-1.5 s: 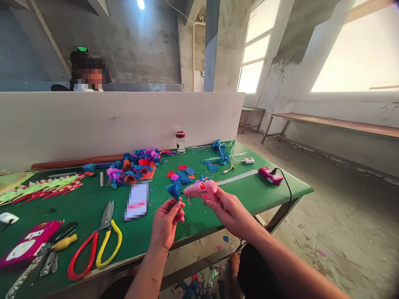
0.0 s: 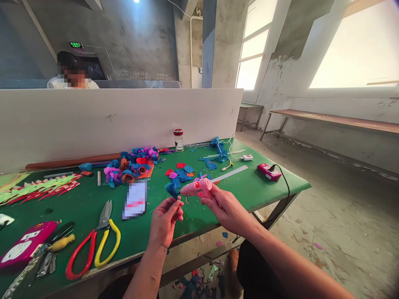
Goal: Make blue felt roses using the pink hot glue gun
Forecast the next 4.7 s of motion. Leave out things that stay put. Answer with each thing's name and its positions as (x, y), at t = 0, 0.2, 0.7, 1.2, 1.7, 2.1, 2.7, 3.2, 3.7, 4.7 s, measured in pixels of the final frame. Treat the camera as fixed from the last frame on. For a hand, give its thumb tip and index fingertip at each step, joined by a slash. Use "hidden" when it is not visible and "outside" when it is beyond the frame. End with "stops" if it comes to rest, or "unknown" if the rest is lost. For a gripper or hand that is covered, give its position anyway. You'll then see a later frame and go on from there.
right hand: (205, 198)/(198, 193) (205, 199)/(199, 196) (206, 199)/(199, 197) (206, 199)/(199, 193) (205, 198)/(199, 191) (209, 198)/(207, 199) (203, 206)/(196, 193) (202, 206)/(193, 193) (203, 205)/(194, 192) (204, 204)/(197, 194)

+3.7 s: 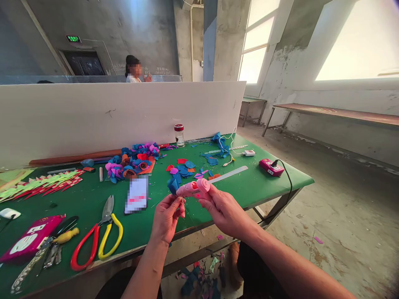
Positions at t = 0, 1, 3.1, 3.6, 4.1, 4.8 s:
pink hot glue gun: (196, 189) (198, 187) (237, 178) (238, 183) stops
blue felt rose on wire stem: (173, 186) (173, 185) (182, 185) (179, 187) stops
left hand: (183, 198)/(182, 198) (183, 198)/(182, 198) (191, 197)/(191, 194) (187, 198)/(187, 196) (188, 201)/(188, 204) (189, 201)/(190, 200)
right hand: (203, 201)/(194, 187) (204, 200)/(197, 189) (241, 179)/(246, 184) (188, 198)/(190, 187) (183, 198)/(186, 193) (189, 192)/(188, 194)

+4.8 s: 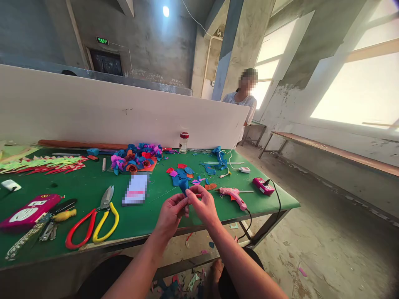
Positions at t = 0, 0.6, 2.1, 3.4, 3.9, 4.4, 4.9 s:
blue felt rose on wire stem: (183, 186) (182, 187) (180, 185) (196, 210) (179, 192) (200, 191) (200, 206)
left hand: (189, 199)/(189, 199) (188, 198)/(187, 199) (188, 199)/(188, 198) (203, 220)/(202, 219) (187, 205)/(184, 207) (190, 229)/(186, 234) (211, 223)/(210, 232)
right hand: (190, 190)/(188, 193) (194, 195)/(186, 193) (210, 193)/(204, 200) (209, 233)/(208, 205) (190, 228)/(187, 226) (208, 225)/(204, 232) (213, 244)/(210, 254)

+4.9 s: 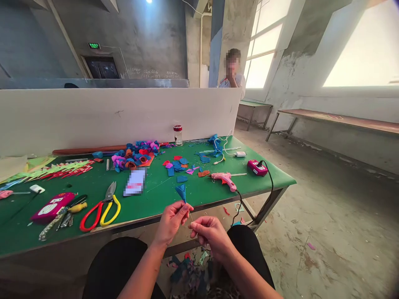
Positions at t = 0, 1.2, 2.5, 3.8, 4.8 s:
blue felt rose on wire stem: (181, 192) (200, 178) (190, 177) (151, 177) (150, 186)
left hand: (190, 205)/(191, 213) (191, 266)/(193, 261) (185, 278)/(195, 253) (163, 193)/(164, 196) (156, 208)/(156, 212)
right hand: (191, 222)/(191, 230) (202, 207)/(198, 212) (194, 208)/(190, 214) (185, 236)/(186, 241) (178, 241)/(180, 248)

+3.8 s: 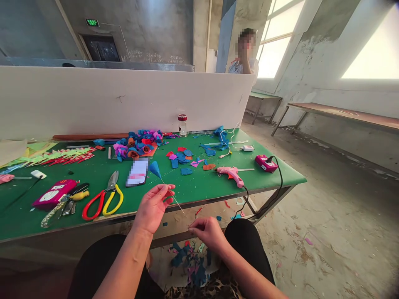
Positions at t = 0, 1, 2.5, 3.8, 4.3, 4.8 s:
blue felt rose on wire stem: (155, 169) (154, 178) (142, 190) (147, 192) stops
left hand: (168, 186)/(168, 189) (160, 201)/(160, 205) (144, 218)/(145, 221) (150, 218)/(151, 222) stops
right hand: (189, 229)/(189, 235) (181, 233)/(183, 239) (181, 237)/(182, 243) (182, 251)/(178, 246) (178, 254)/(173, 238) (182, 253)/(173, 235)

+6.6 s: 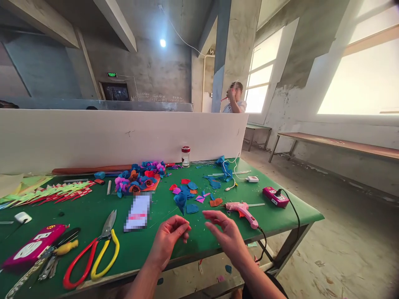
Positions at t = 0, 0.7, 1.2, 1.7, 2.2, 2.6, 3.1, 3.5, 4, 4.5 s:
blue felt rose on wire stem: (181, 202) (197, 236) (176, 225) (158, 201) (158, 206) (154, 204) (156, 215) (154, 205) (152, 202) (175, 213)
left hand: (190, 223)/(189, 227) (200, 245)/(196, 246) (184, 234)/(183, 238) (158, 216)/(158, 218) (164, 220)/(162, 222) (160, 219)/(161, 221) (157, 223)/(162, 220) (157, 219)/(162, 216) (155, 217)/(156, 219) (175, 227)/(173, 234)
right hand: (207, 223)/(203, 215) (193, 238)/(195, 247) (210, 206)/(210, 211) (198, 186)/(196, 188) (188, 200)/(187, 194) (193, 190)/(188, 190) (191, 192)/(188, 192) (194, 192)/(193, 195) (174, 202)/(173, 203) (172, 223)/(176, 225)

